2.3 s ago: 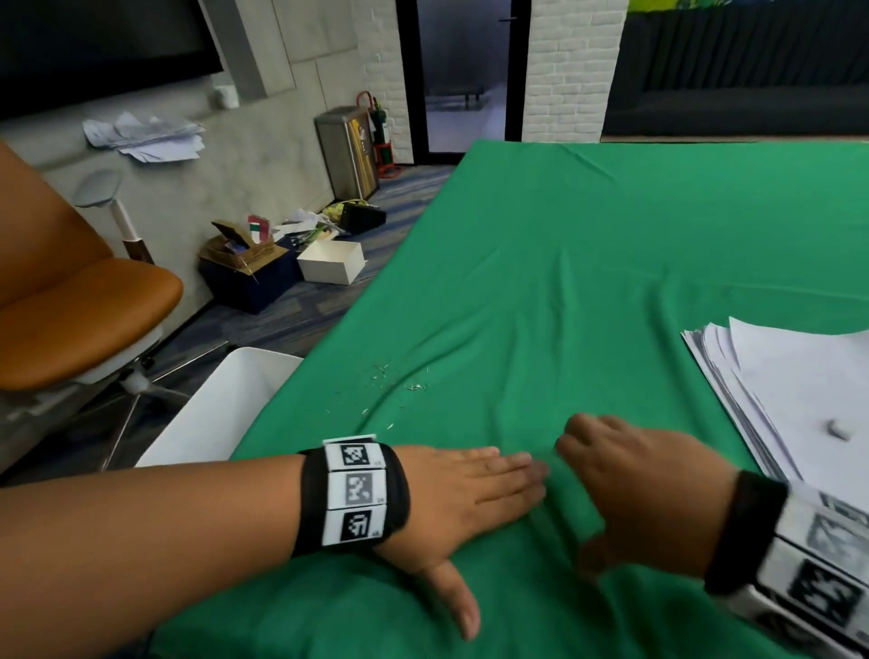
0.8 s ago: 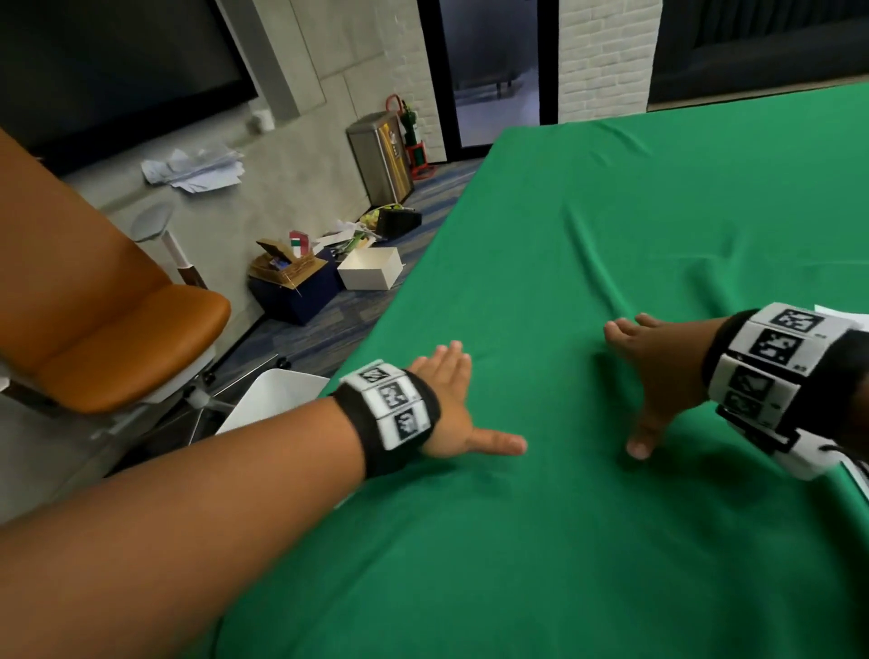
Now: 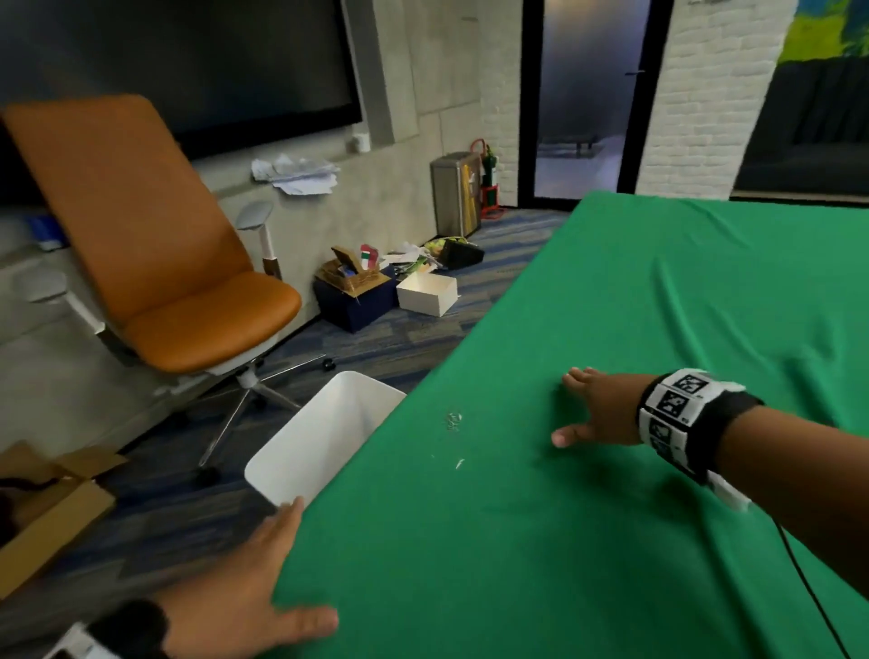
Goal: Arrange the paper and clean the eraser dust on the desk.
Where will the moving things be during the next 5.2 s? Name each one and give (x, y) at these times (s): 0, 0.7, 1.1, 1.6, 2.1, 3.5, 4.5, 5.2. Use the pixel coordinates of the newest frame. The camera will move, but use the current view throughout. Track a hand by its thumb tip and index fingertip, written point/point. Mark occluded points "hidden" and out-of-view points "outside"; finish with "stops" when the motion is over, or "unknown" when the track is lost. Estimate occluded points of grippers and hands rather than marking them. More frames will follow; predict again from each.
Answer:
left hand: (337, 617)/(297, 481) outside/(296, 490) outside/(296, 495) outside/(296, 496) outside/(290, 497) outside/(288, 498) outside/(291, 495) (295, 596)/(305, 496)
right hand: (550, 435)/(574, 383) (483, 425)/(517, 364) (450, 406)/(489, 350) (438, 427)/(472, 365) (334, 608)/(324, 496) (401, 528)/(394, 557) (437, 509)/(499, 414) (410, 533)/(454, 430)

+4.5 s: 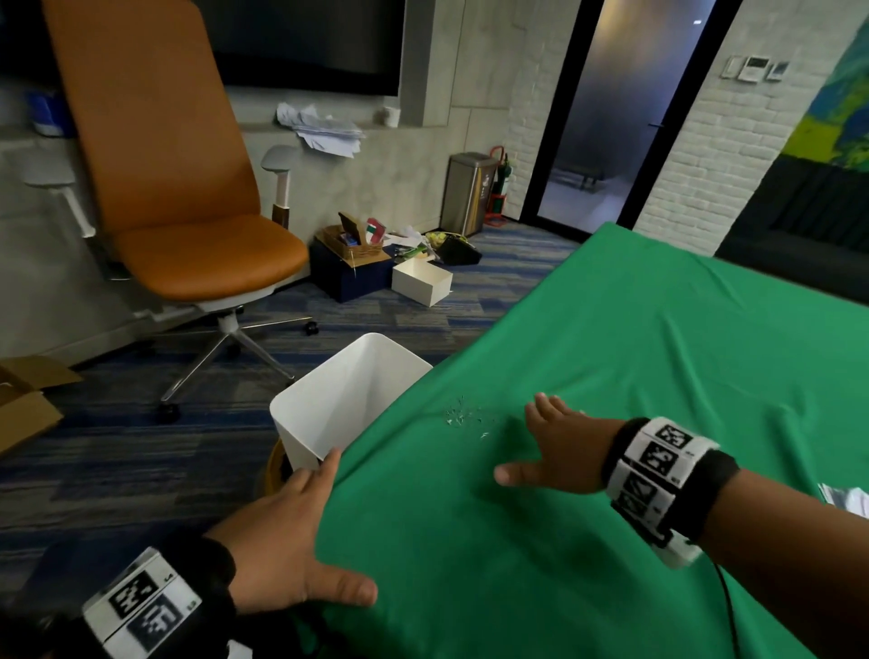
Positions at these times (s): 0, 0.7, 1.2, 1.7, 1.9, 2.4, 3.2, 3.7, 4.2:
white plastic waste bin: (345, 397) (345, 397) (347, 398) (339, 375) (357, 389) (368, 390) (367, 400) stops
eraser dust: (464, 417) (464, 417) (464, 417) (464, 417) (464, 417) (464, 417) (389, 403) hidden hidden
left hand: (383, 597)/(337, 433) (365, 519)/(345, 438) (316, 398)/(295, 387) (282, 353)/(274, 356) (305, 362)/(302, 369) (310, 376)/(311, 381) (306, 393)/(313, 390) stops
right hand: (491, 468)/(531, 401) (457, 487)/(485, 407) (445, 447)/(451, 392) (419, 438)/(426, 379) (446, 413)/(469, 359) (465, 449)/(535, 409) (365, 440)/(446, 390) (357, 421)/(425, 375) (369, 415)/(462, 376)

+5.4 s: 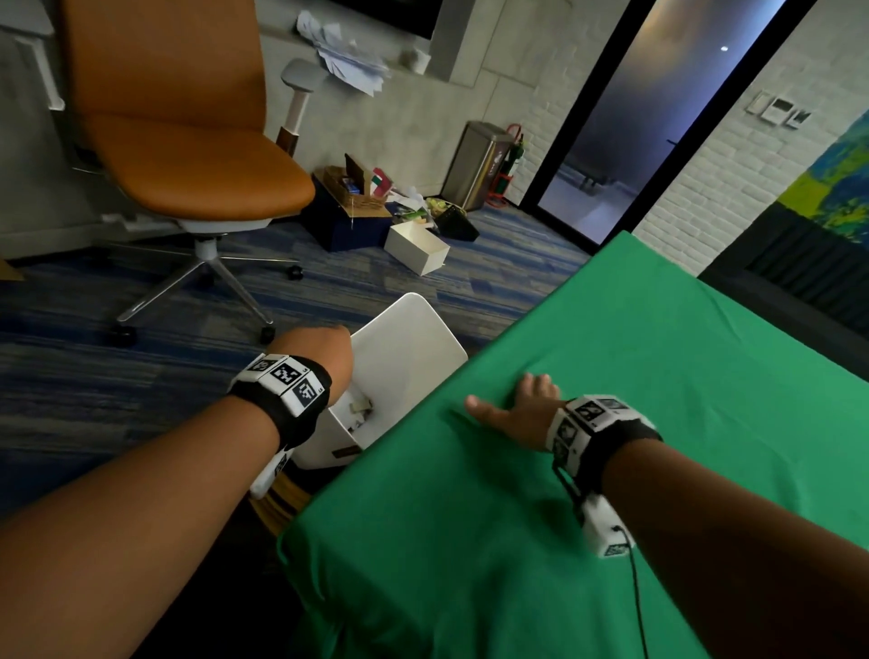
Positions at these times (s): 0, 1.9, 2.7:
white plastic waste bin: (387, 374) (370, 335) (370, 335)
left hand: (323, 354)/(329, 348) (549, 625)/(467, 440) (849, 444)/(826, 427)

